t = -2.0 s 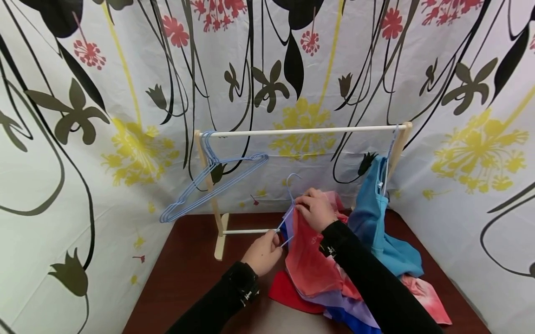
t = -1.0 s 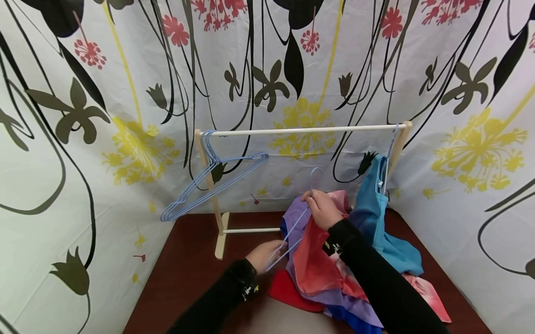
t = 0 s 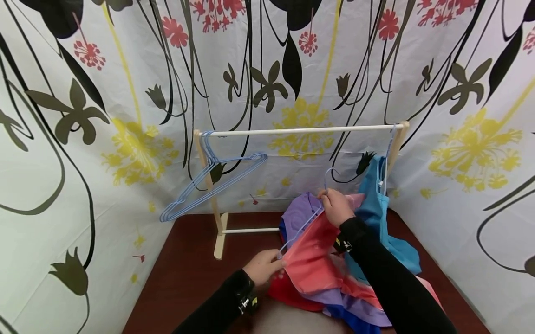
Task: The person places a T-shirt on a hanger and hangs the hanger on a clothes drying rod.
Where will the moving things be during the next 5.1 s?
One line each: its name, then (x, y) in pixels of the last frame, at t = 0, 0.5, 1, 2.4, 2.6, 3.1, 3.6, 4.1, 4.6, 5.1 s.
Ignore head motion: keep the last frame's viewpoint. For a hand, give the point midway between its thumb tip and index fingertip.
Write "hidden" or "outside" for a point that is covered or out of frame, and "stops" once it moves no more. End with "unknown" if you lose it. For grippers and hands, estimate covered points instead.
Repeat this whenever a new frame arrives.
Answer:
red and white tie-dye T-shirt: (320, 263) (323, 263) (324, 267) (324, 271) (324, 271) (327, 268) (331, 261) (331, 258) stops
light blue wire hanger: (316, 214) (323, 211) (315, 218) (314, 220) (311, 219) (317, 214) (318, 206) (319, 207) (317, 206) (313, 203)
left hand: (289, 266) (283, 259) (293, 237) (304, 243) (302, 243) (301, 255) (297, 256) (295, 258) (292, 257) (291, 255)
right hand: (325, 196) (328, 199) (318, 205) (317, 206) (314, 207) (323, 196) (344, 196) (357, 192) (360, 191) (367, 193)

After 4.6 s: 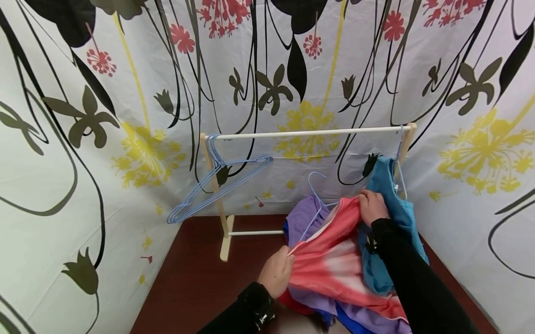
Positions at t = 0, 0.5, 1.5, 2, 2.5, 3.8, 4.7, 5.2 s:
red and white tie-dye T-shirt: (336, 260) (337, 258) (347, 266) (353, 263) (361, 259) (368, 261) (364, 224) (364, 224)
light blue wire hanger: (322, 208) (318, 205) (345, 194) (354, 181) (371, 167) (380, 167) (381, 155) (381, 155)
left hand: (297, 259) (296, 257) (322, 262) (348, 237) (370, 219) (384, 223) (311, 225) (255, 220)
right hand: (367, 193) (373, 195) (356, 186) (365, 166) (373, 154) (389, 171) (336, 182) (316, 208)

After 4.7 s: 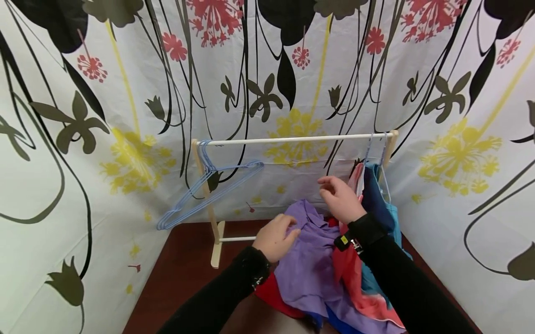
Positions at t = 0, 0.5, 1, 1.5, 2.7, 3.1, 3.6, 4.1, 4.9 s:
purple T-shirt: (308, 262) (308, 262) (308, 262) (308, 262) (308, 262) (308, 262) (308, 262) (308, 262) (298, 268)
light blue wire hanger: hidden hidden hidden hidden (222, 183) (221, 180) (239, 194) (255, 214) (259, 218)
left hand: (302, 228) (247, 224) (209, 205) (191, 197) (207, 212) (210, 210) (223, 228) (234, 244) (242, 249)
right hand: (324, 185) (306, 211) (309, 220) (314, 222) (312, 230) (313, 232) (312, 236) (304, 234) (282, 231)

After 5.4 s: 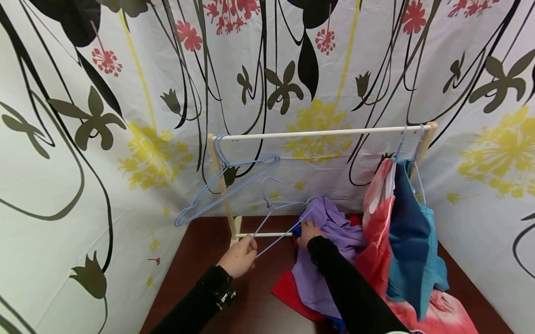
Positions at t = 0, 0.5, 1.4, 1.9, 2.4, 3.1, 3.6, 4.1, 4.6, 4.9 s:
purple T-shirt: (315, 271) (321, 271) (328, 270) (328, 272) (328, 272) (324, 274) stops
light blue wire hanger: (276, 220) (276, 220) (279, 225) (285, 231) (291, 234) (299, 230) (306, 228) (308, 225) stops
left hand: (258, 251) (258, 252) (257, 257) (261, 265) (267, 267) (278, 266) (288, 266) (294, 262) (295, 261) (300, 262)
right hand: (303, 231) (326, 214) (340, 209) (342, 208) (337, 206) (325, 212) (320, 215) (318, 214) (313, 215) (310, 221)

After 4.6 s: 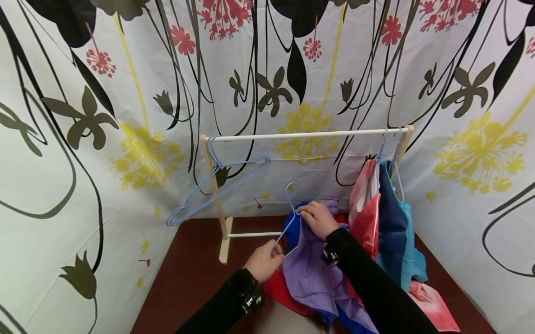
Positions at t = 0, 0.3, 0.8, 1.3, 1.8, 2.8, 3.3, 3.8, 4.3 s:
light blue wire hanger: (296, 221) (297, 220) (302, 223) (308, 221) (309, 220) (322, 207) (314, 216) (309, 221) (305, 218)
left hand: (286, 257) (290, 257) (289, 250) (293, 255) (291, 275) (272, 262) (287, 241) (297, 236) (304, 239)
right hand: (302, 213) (299, 218) (307, 214) (314, 210) (318, 207) (328, 207) (320, 210) (313, 220) (307, 222)

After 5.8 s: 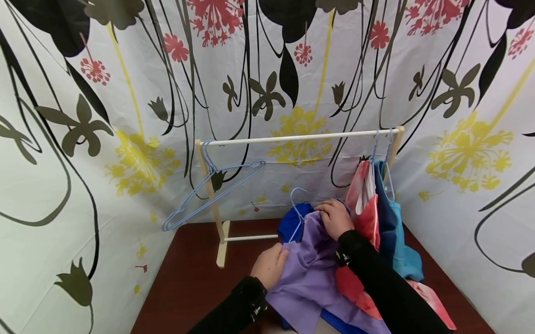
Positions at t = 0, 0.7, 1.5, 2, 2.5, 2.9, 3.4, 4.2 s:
purple T-shirt: (310, 276) (313, 274) (312, 275) (315, 274) (317, 271) (328, 262) (337, 260) (341, 252)
light blue wire hanger: (301, 222) (297, 225) (296, 222) (303, 219) (323, 204) (339, 181) (349, 168) (353, 167)
left hand: (287, 255) (281, 261) (281, 261) (286, 270) (296, 278) (318, 261) (344, 239) (351, 220)
right hand: (323, 210) (341, 198) (328, 204) (324, 204) (335, 193) (342, 176) (353, 162) (359, 166)

